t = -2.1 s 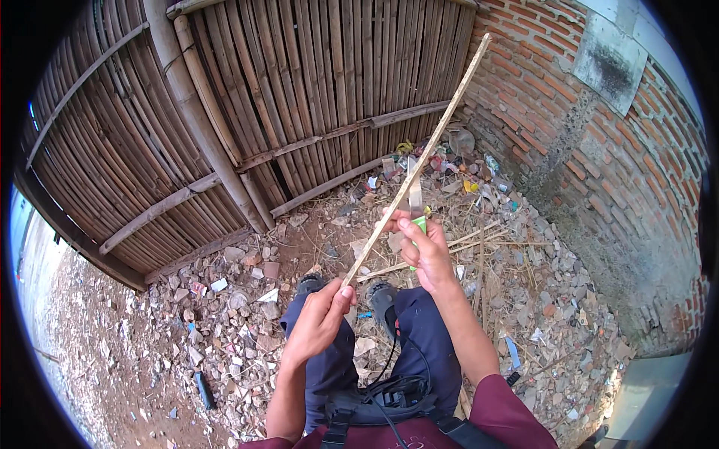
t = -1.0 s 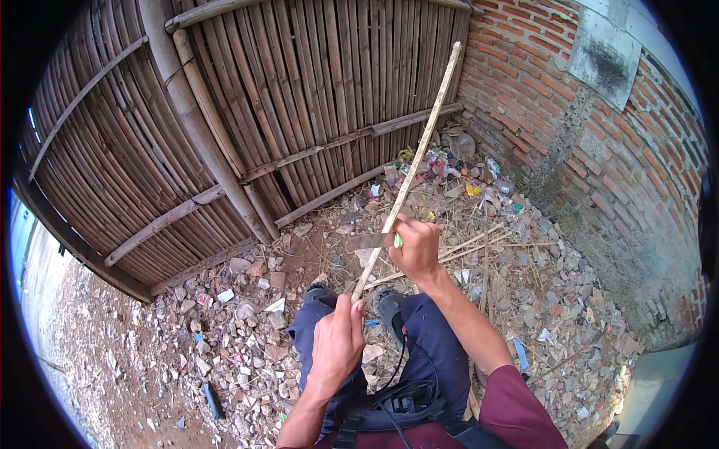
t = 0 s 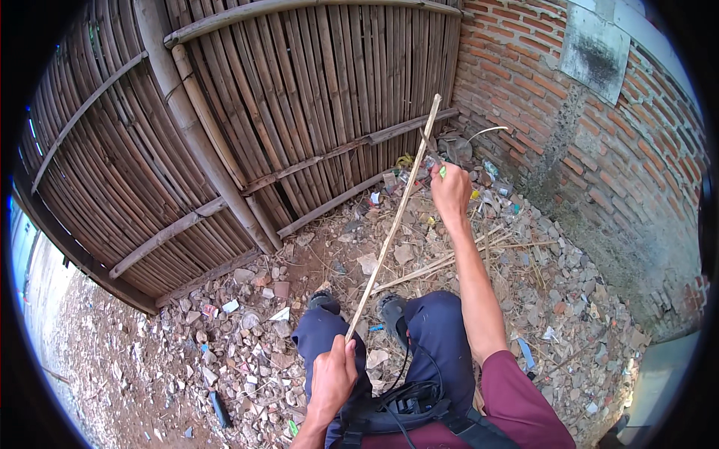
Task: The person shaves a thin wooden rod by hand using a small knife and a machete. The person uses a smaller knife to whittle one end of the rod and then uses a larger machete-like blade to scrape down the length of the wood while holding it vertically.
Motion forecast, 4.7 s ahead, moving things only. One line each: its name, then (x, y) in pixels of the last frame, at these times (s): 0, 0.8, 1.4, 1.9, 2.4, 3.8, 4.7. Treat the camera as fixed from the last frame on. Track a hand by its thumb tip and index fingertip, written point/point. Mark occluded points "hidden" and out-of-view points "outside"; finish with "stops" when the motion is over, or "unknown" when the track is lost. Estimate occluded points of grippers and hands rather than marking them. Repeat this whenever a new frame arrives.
thin wooden rod: (397, 222) (403, 215) (411, 208) (416, 203) (411, 200) (411, 198) (403, 195)
small green-handled knife: (435, 157) (453, 180) (385, 278) (393, 266) (399, 246) (397, 236) (399, 220)
left hand: (352, 339)/(345, 351) (354, 327)/(361, 328) (362, 318)/(365, 332) (374, 319)/(372, 329) (369, 316)/(369, 325) (370, 308)/(365, 316) (371, 295)/(362, 304)
right hand: (443, 168)/(438, 169) (420, 196)/(409, 189) (400, 277)/(394, 268) (401, 254)/(405, 254) (405, 233)/(408, 237) (405, 222)/(408, 221) (386, 238)/(382, 241)

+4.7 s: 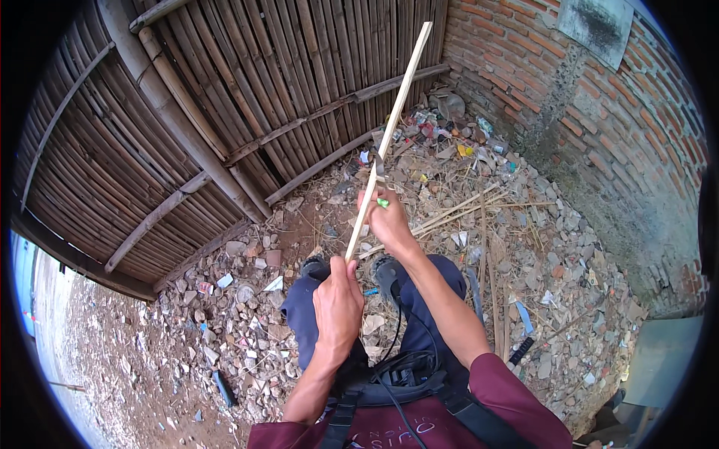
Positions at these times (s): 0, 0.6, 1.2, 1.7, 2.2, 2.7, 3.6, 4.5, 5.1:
thin wooden rod: (382, 152) (394, 154) (405, 169) (417, 168) (409, 167) (401, 175) (418, 177) (425, 179) (407, 197)
small green-handled knife: (381, 180) (387, 192) (430, 201) (399, 222) (428, 174) (440, 204) (415, 211) (429, 188) (460, 179)
left hand: (353, 264)/(344, 274) (361, 275)/(354, 284) (357, 286)/(356, 299) (367, 291)/(364, 310) (361, 298)/(360, 319) (348, 302)/(347, 318) (366, 310)/(360, 322) (371, 317)/(363, 326) (352, 320)/(347, 332)
right hand: (367, 200)/(363, 203) (406, 161)/(405, 162) (431, 198)/(428, 196) (404, 209)/(407, 209) (444, 171)/(440, 179) (442, 203)/(441, 202) (419, 198)/(424, 204) (436, 181)/(433, 184) (439, 196)/(423, 187)

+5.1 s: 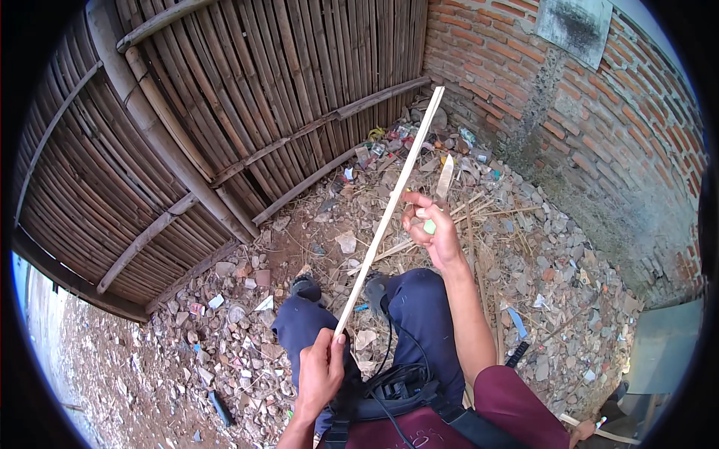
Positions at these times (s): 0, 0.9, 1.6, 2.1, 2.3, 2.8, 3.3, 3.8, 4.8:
thin wooden rod: (389, 213) (386, 182) (418, 199) (415, 237) (402, 241) (398, 198) (410, 195) (403, 207) (397, 201)
small green-handled knife: (440, 193) (423, 235) (401, 240) (457, 161) (495, 149) (387, 251) (391, 251) (404, 220) (391, 215)
left hand: (340, 337)/(337, 348) (348, 292)/(355, 299) (367, 312)/(372, 317) (364, 339)/(368, 343) (351, 343)/(354, 348) (363, 300)/(362, 304) (374, 302)/(368, 303) (366, 313)/(361, 313) (361, 313)/(356, 313)
right hand: (420, 211)/(404, 203) (401, 237)/(388, 227) (403, 227)/(405, 222) (454, 169)/(450, 172) (479, 165)/(472, 169) (393, 246)/(391, 242) (397, 238)/(400, 240) (409, 205)/(411, 212) (401, 196)/(400, 205)

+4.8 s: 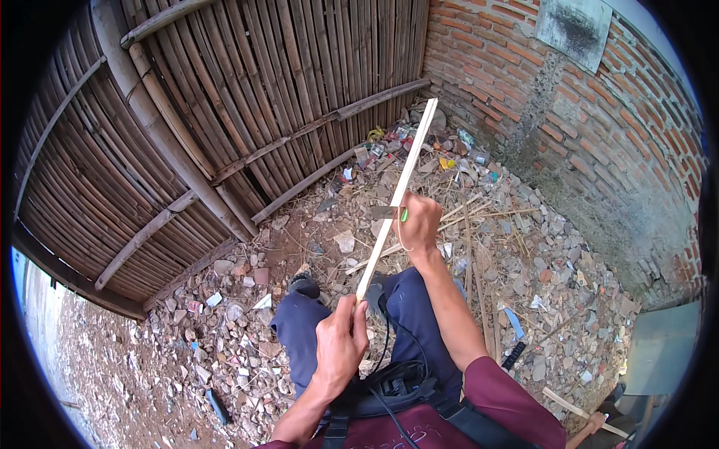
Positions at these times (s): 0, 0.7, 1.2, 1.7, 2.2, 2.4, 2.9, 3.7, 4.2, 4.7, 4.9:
thin wooden rod: (398, 199) (392, 222) (408, 229) (397, 250) (323, 255) (327, 250) (384, 222) (415, 199) (433, 202) stops
small green-handled knife: (391, 213) (421, 188) (438, 170) (471, 158) hidden hidden hidden (456, 257) (384, 290) (389, 296) (390, 296)
left hand: (361, 309)/(356, 309) (353, 320)/(348, 320) (365, 325)/(361, 326) (334, 345)/(331, 347) (288, 323)/(285, 330) (293, 314)/(289, 321) (346, 300)/(350, 300) (369, 302)/(371, 299) (375, 312)/(381, 305) (373, 318)/(377, 313) (372, 319)/(375, 312)
right hand: (401, 194)/(400, 203) (411, 191)/(414, 200) (430, 161)/(434, 178) (446, 171)/(448, 178) (473, 317)/(472, 320) (468, 349)/(467, 352) (455, 344)/(458, 348) (461, 266)/(464, 257) (407, 304)/(408, 295) (406, 312)/(401, 302) (407, 310)/(403, 301)

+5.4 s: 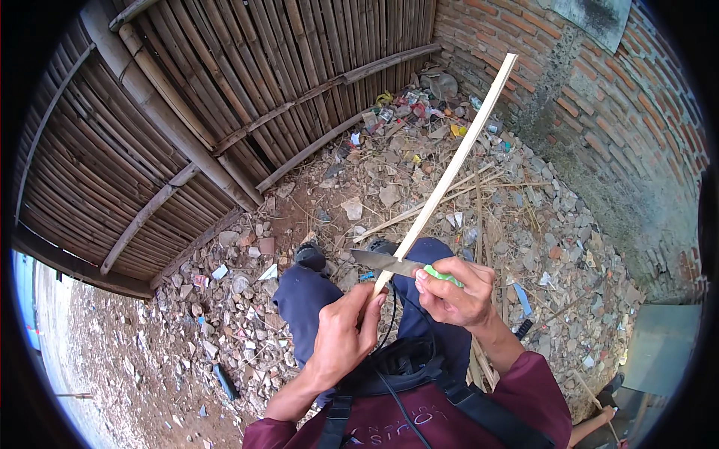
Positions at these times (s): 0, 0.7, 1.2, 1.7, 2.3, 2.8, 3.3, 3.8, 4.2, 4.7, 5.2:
thin wooden rod: (447, 176) (423, 185) (441, 184) (444, 188) (425, 232) (372, 214) (419, 187) (455, 181) (460, 185) stops
small green-handled knife: (404, 267) (403, 264) (391, 283) (398, 279) (468, 191) (517, 205) (485, 215) (437, 249) (424, 250) (453, 234) (465, 228)
left hand: (381, 299)/(379, 293) (368, 296)/(374, 300) (374, 302)/(383, 312) (375, 307)/(379, 312) (362, 331)/(367, 334) (330, 321)/(339, 329) (367, 295)/(371, 295) (390, 287)/(389, 275) (393, 289)/(392, 283) (397, 287)/(390, 279) (399, 299)/(389, 277)
right hand: (422, 283)/(418, 277) (424, 278)/(425, 276) (409, 295)/(407, 288) (418, 292)/(413, 283) (479, 207)/(482, 206) (512, 202)/(515, 201) (480, 225)/(474, 224) (429, 246)/(423, 242) (424, 250)/(421, 245) (424, 251)/(417, 248) (427, 243)/(423, 242)

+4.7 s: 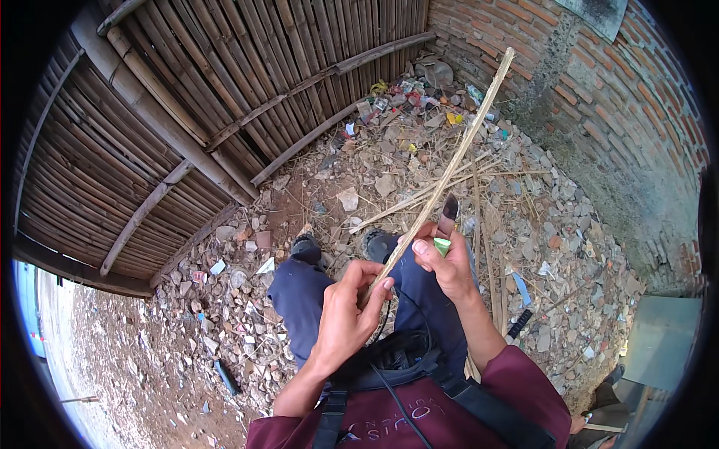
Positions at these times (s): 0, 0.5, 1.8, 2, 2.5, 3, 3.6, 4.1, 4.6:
thin wooden rod: (446, 175) (449, 176) (438, 148) (429, 141) (394, 153) (339, 160) (343, 155) (331, 207) (279, 258)
small green-handled knife: (446, 226) (458, 219) (405, 228) (402, 220) (447, 201) hidden hidden hidden hidden
left hand: (388, 281)/(381, 272) (391, 293)/(380, 271) (382, 277)/(382, 296) (379, 270)/(379, 288) (350, 266)/(355, 281) (312, 257)/(320, 270) (313, 243)/(322, 260) (321, 230)/(318, 254) (317, 227)/(308, 217)
right hand: (416, 243)/(408, 240) (418, 235)/(415, 234) (412, 207)/(418, 207) (411, 201)/(416, 199) (441, 212)/(433, 213) (459, 309)/(468, 310) (478, 308)/(490, 308) (471, 312)/(482, 310) (468, 306)/(475, 311)

